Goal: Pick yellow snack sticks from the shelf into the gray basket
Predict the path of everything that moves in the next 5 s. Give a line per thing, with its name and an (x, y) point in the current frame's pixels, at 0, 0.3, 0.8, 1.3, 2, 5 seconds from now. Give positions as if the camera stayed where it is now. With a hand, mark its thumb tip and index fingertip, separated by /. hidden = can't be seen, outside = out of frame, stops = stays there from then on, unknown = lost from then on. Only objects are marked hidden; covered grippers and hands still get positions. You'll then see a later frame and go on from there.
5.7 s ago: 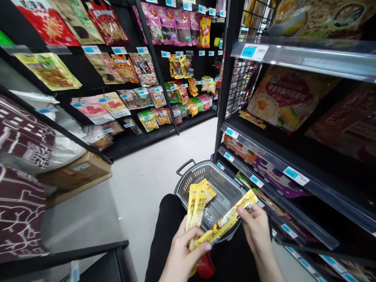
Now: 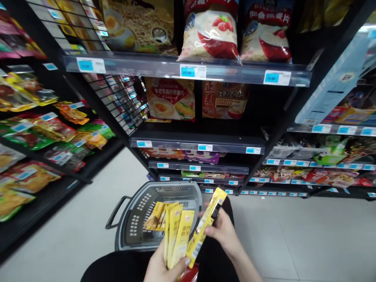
bunch of yellow snack sticks: (177, 235) (181, 241) (178, 250) (173, 251) (166, 252) hidden
yellow snack stick: (206, 226) (212, 231) (212, 241) (209, 256) (206, 231) hidden
yellow snack stick: (158, 121) (158, 121) (158, 121) (158, 121) (158, 121) (177, 139)
left hand: (192, 253)/(183, 239) (191, 259)/(184, 240) (191, 270)/(182, 253) unknown
right hand: (204, 234)/(205, 208) (199, 236)/(200, 230) (232, 207)/(230, 209) (232, 240)/(228, 229) (187, 257)/(191, 242) (171, 148)/(176, 147)

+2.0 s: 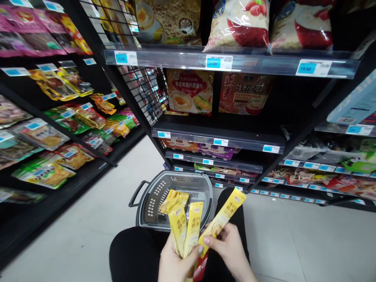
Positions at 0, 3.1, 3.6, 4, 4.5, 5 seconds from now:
bunch of yellow snack sticks: (185, 231) hidden (182, 245) (189, 254) (185, 257) (183, 258)
yellow snack stick: (177, 114) (195, 130) (198, 217) (189, 221) (190, 225) (192, 224)
right hand: (205, 239)/(207, 227) (190, 139)/(194, 138) (195, 218)/(196, 214) (185, 227)/(189, 225) (196, 204)/(197, 203) (203, 199)/(201, 196)

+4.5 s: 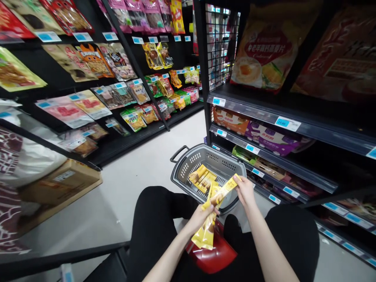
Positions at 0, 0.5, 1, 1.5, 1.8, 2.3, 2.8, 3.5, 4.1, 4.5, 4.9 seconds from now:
bunch of yellow snack sticks: (207, 223) (205, 222) (207, 211) (209, 219) (206, 222) (208, 214) (210, 213) (202, 206) (203, 205) (205, 205) (202, 202)
yellow snack stick: (222, 193) (225, 193) (225, 189) (230, 192) (227, 193) (226, 188) (228, 192) (214, 204) (209, 211) (219, 201) (218, 203)
left hand: (215, 205)/(219, 215) (211, 202)/(215, 210) (215, 206)/(216, 206) (217, 208)/(218, 214) (205, 198)/(221, 206) (216, 205)/(216, 203) (217, 207)/(217, 205) (207, 198)/(196, 184) (207, 198)/(205, 192) (210, 202)/(211, 196) (204, 197)/(205, 192)
right hand: (232, 177)/(232, 178) (244, 175)/(240, 172) (219, 191)/(220, 187) (242, 176)/(241, 177) (247, 177)/(244, 181) (226, 184)/(225, 179) (242, 176)/(241, 176) (213, 195)/(213, 195) (205, 203)/(207, 197) (215, 193)/(215, 189) (216, 196)/(215, 193)

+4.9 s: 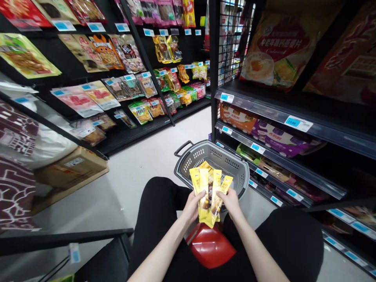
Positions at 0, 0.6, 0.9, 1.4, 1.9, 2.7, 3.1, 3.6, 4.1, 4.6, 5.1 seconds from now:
bunch of yellow snack sticks: (204, 196) (203, 197) (205, 201) (207, 200) (204, 197) (203, 196) (206, 199) (206, 201) (207, 199) (209, 203) (207, 199)
yellow snack stick: (220, 198) (227, 198) (222, 201) (218, 204) (214, 202) (214, 200) (215, 206) (232, 189) (221, 201) hidden hidden
left hand: (206, 192)/(208, 187) (208, 193)/(207, 187) (210, 196)/(211, 190) (211, 195)/(213, 190) (207, 192)/(210, 188) (207, 192)/(210, 188) (212, 195)/(213, 189) (211, 197)/(209, 192) (212, 199)/(212, 189) (213, 201)/(215, 193) (210, 195)/(212, 190)
right hand: (218, 192)/(218, 189) (226, 181)/(225, 185) (222, 187)/(222, 189) (218, 189)/(214, 194) (210, 195)/(212, 194) (215, 191)/(213, 192) (212, 192)/(214, 187) (237, 178)/(236, 179) (219, 187)/(218, 187) (217, 188)/(215, 188) (211, 195)/(211, 191)

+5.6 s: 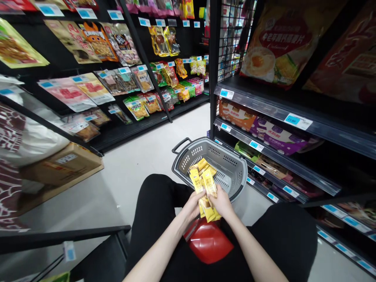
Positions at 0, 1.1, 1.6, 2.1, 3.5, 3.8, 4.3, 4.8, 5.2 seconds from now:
yellow snack stick: hidden hidden hidden (236, 187) (229, 188) (240, 190) (220, 190) hidden hidden
right hand: (210, 195)/(211, 189) (210, 189)/(211, 185) (209, 187)/(212, 190) (232, 182)/(232, 182) (227, 179)/(226, 182) (235, 181)/(236, 183) (220, 185)/(221, 183) (212, 191)/(209, 186) (207, 195)/(206, 188)

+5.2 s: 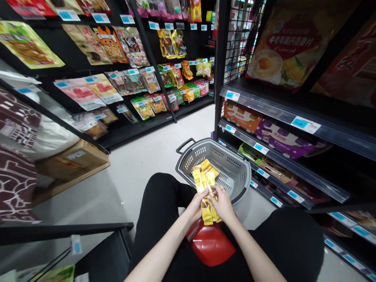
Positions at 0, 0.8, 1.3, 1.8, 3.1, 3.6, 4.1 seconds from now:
yellow snack stick: hidden (247, 184) (236, 182) hidden (242, 186) (230, 185) (219, 192)
right hand: (210, 196)/(210, 189) (241, 184)/(244, 186) (236, 177)/(234, 182) (217, 189)/(215, 194) (236, 180)/(239, 191) (229, 181)/(230, 185) (219, 189)/(219, 192)

